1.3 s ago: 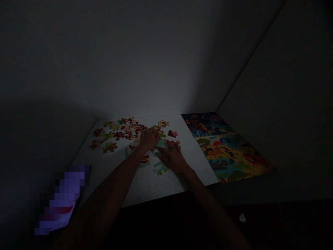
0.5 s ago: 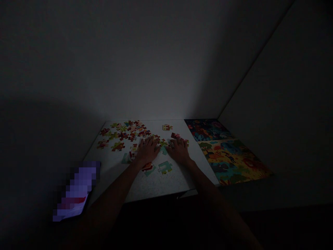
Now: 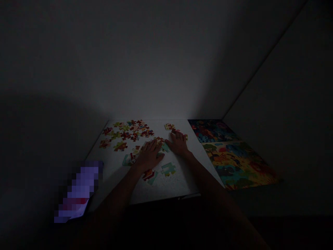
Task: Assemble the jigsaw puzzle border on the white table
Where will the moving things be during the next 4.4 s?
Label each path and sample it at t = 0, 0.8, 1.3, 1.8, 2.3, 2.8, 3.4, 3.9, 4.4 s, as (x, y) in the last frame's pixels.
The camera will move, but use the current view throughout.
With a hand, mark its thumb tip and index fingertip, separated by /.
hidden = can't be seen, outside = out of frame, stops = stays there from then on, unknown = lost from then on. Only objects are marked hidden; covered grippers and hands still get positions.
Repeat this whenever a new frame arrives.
yellow puzzle piece: (169, 126) (169, 126) (169, 126) (169, 126) (167, 127) (171, 127) (175, 129) stops
red and pink puzzle piece: (176, 133) (173, 132) (168, 136) (168, 136) (168, 136) (168, 136) (168, 136) (169, 138) (170, 139)
brown and yellow puzzle piece: (185, 138) (182, 138) (178, 142) (172, 150) (174, 150) (174, 150) (174, 150) (173, 152) (173, 158)
mint and lime puzzle piece: (164, 148) (163, 152) (161, 157) stops
left hand: (163, 155)/(161, 144) (165, 158)/(163, 146) (160, 149)/(162, 142) (155, 142)/(158, 136) (154, 140)/(153, 134) (157, 143)/(157, 137) (160, 144)/(161, 139) (161, 145)/(162, 140) (165, 145)/(167, 138)
right hand: (165, 140)/(171, 134) (162, 141)/(168, 134) (162, 147)/(163, 140) (166, 134)/(165, 129) (164, 130)/(166, 124) (169, 132)/(168, 127) (173, 136)/(173, 133) (173, 141)/(174, 137) (172, 150)/(175, 141)

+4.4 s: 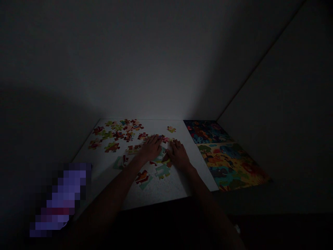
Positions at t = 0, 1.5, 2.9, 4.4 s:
red and mint puzzle piece: (143, 179) (143, 179) (142, 187) (156, 181)
brown and yellow puzzle piece: (168, 160) (166, 172) hidden hidden
left hand: (160, 146)/(162, 139) (168, 137)/(165, 131) (147, 173)/(142, 156) (158, 168)/(158, 156)
right hand: (167, 151)/(170, 142) (165, 161)/(170, 150) (163, 165)/(168, 152) (155, 145)/(153, 141)

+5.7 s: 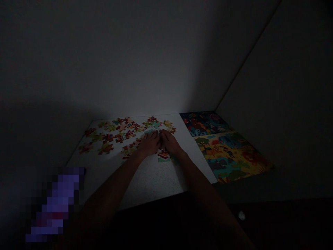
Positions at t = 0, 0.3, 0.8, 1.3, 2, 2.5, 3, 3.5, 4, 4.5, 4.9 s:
peach and red puzzle piece: hidden hidden (155, 154) (154, 152) (154, 152) (154, 152) (154, 152) (154, 152) (154, 152) (151, 164) (151, 171)
left hand: (159, 142)/(161, 135) (156, 138)/(156, 131) (156, 143)/(154, 135) (155, 144)/(154, 136) (155, 142)/(153, 133) (153, 135)/(153, 130) (160, 123)/(157, 119) (160, 126)/(158, 120) (158, 129)/(158, 124) (159, 136)/(160, 130) (158, 143)/(159, 139)
right hand: (161, 132)/(157, 131) (160, 134)/(158, 131) (154, 128)/(154, 123) (156, 129)/(156, 123) (160, 140)/(160, 132) (160, 140)/(160, 133) (159, 140)/(160, 132) (161, 139)/(163, 131) (167, 135)/(168, 129) (169, 134)/(170, 128) (169, 133)/(170, 128)

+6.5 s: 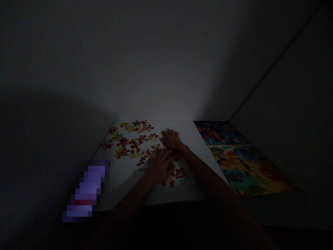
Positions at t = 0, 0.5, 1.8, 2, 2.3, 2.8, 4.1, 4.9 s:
peach and red puzzle piece: (170, 181) (174, 177) (178, 171) (179, 169) (180, 162) hidden hidden hidden
left hand: (174, 166)/(175, 157) (181, 164)/(181, 157) (176, 147)/(176, 141) (175, 148)/(174, 141) (175, 152)/(173, 144) (177, 161)/(175, 151) unknown
right hand: (161, 138)/(163, 132) (161, 139)/(159, 143) (179, 168)/(182, 154) (180, 164)/(183, 151) (182, 155)/(184, 145) (178, 144)/(181, 137) (168, 146)/(166, 146) (184, 154)/(190, 144)

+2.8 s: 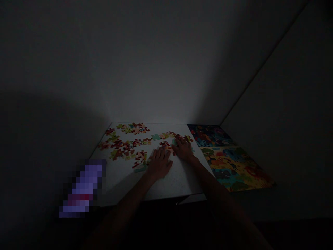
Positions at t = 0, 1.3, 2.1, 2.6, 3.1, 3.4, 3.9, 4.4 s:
right hand: (173, 146)/(175, 139) (163, 146)/(161, 147) (177, 154)/(184, 145) (172, 159)/(178, 150) (176, 153)/(179, 146) (176, 144)/(179, 138) (171, 136)/(176, 131) (168, 136)/(168, 133)

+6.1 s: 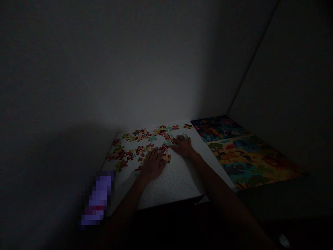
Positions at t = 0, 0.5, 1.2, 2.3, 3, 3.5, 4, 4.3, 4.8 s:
left hand: (164, 161)/(163, 151) (169, 157)/(170, 146) (158, 140)/(161, 136) (161, 148)/(159, 142) (162, 139)/(159, 136) (169, 143)/(171, 140) (173, 147)/(175, 143) (173, 146)/(175, 143) (175, 144)/(173, 141)
right hand: (171, 146)/(172, 140) (174, 143)/(176, 138) (172, 146)/(178, 137) (179, 141)/(178, 137) (175, 146)/(180, 136) (177, 140)/(181, 136) (181, 138)/(181, 135) (177, 142)/(179, 137) (184, 138)/(185, 133)

